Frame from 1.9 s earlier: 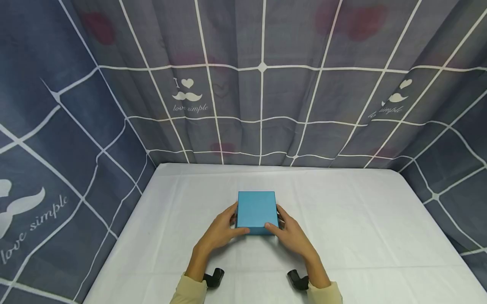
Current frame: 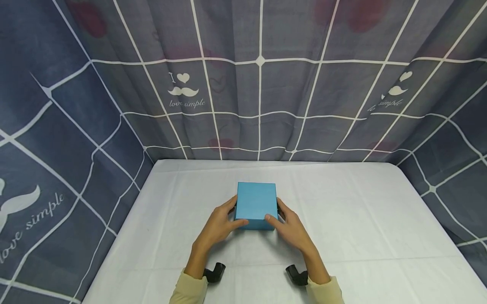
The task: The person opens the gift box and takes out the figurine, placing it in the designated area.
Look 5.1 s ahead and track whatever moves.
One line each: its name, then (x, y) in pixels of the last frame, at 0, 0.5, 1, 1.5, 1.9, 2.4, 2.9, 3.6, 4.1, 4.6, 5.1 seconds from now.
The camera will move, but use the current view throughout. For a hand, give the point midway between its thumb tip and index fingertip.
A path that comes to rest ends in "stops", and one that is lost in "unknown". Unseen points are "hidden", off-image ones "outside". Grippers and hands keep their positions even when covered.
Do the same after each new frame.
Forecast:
blue gift box lid: (256, 202) (255, 201) (250, 202) (241, 205) (232, 205) (228, 205) (227, 204) (224, 203) (213, 203) (206, 201) (205, 202)
left hand: (241, 209) (240, 208) (237, 210) (232, 214) (226, 215) (224, 215) (224, 213) (219, 206) (202, 201) (188, 199) (188, 207)
right hand: (270, 207) (272, 204) (269, 205) (257, 207) (243, 207) (237, 207) (232, 206) (230, 203) (234, 206) (234, 208) (243, 206)

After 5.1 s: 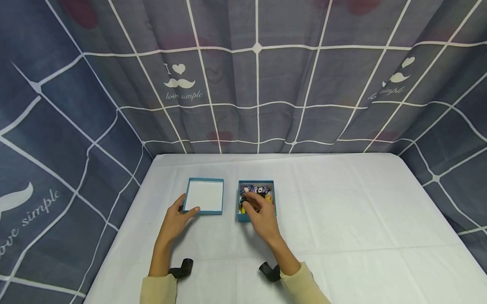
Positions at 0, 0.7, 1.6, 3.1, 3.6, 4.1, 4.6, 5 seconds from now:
left hand: (188, 201) (194, 202) (239, 207) stops
right hand: (243, 199) (251, 191) (246, 192) (240, 198) stops

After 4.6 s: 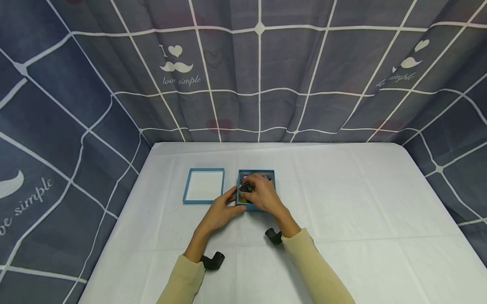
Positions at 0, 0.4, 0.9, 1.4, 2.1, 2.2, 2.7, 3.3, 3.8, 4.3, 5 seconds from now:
right hand: (240, 189) (239, 191) (239, 190) (241, 186) (242, 186) (242, 185) (242, 186) (243, 183) (244, 185) (246, 182) (250, 180)

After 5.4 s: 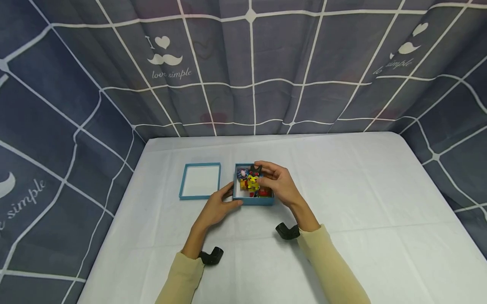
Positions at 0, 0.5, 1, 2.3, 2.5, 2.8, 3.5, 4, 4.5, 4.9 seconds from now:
yellow Pikachu figurine with dark hat: (254, 178) (272, 175) (281, 174) stops
right hand: (254, 173) (274, 170) (283, 171) (288, 172) (288, 172) (288, 173) (288, 171) (293, 164) (273, 171) (254, 179)

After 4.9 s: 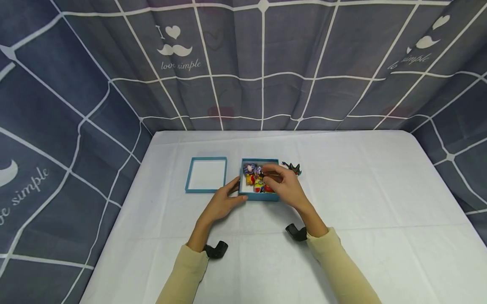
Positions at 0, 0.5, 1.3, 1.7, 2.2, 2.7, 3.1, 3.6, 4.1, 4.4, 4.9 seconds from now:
right hand: (262, 174) (254, 175) (252, 177) (252, 179) (253, 185) (250, 184) (252, 181) (253, 179) (257, 175) stops

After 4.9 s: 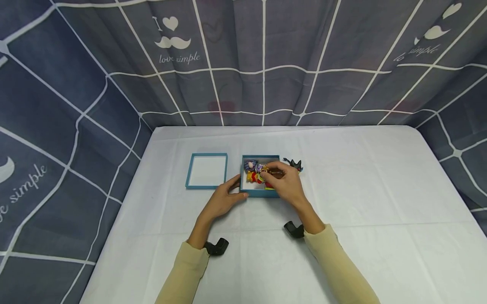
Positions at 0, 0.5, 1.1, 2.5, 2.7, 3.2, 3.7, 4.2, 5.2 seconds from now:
small yellow, red and white figurine: (264, 175) (271, 172) (289, 168) (312, 171) stops
right hand: (261, 172) (269, 170) (288, 166) (314, 168) (314, 168) (312, 168) (312, 168) (311, 168) (320, 162)

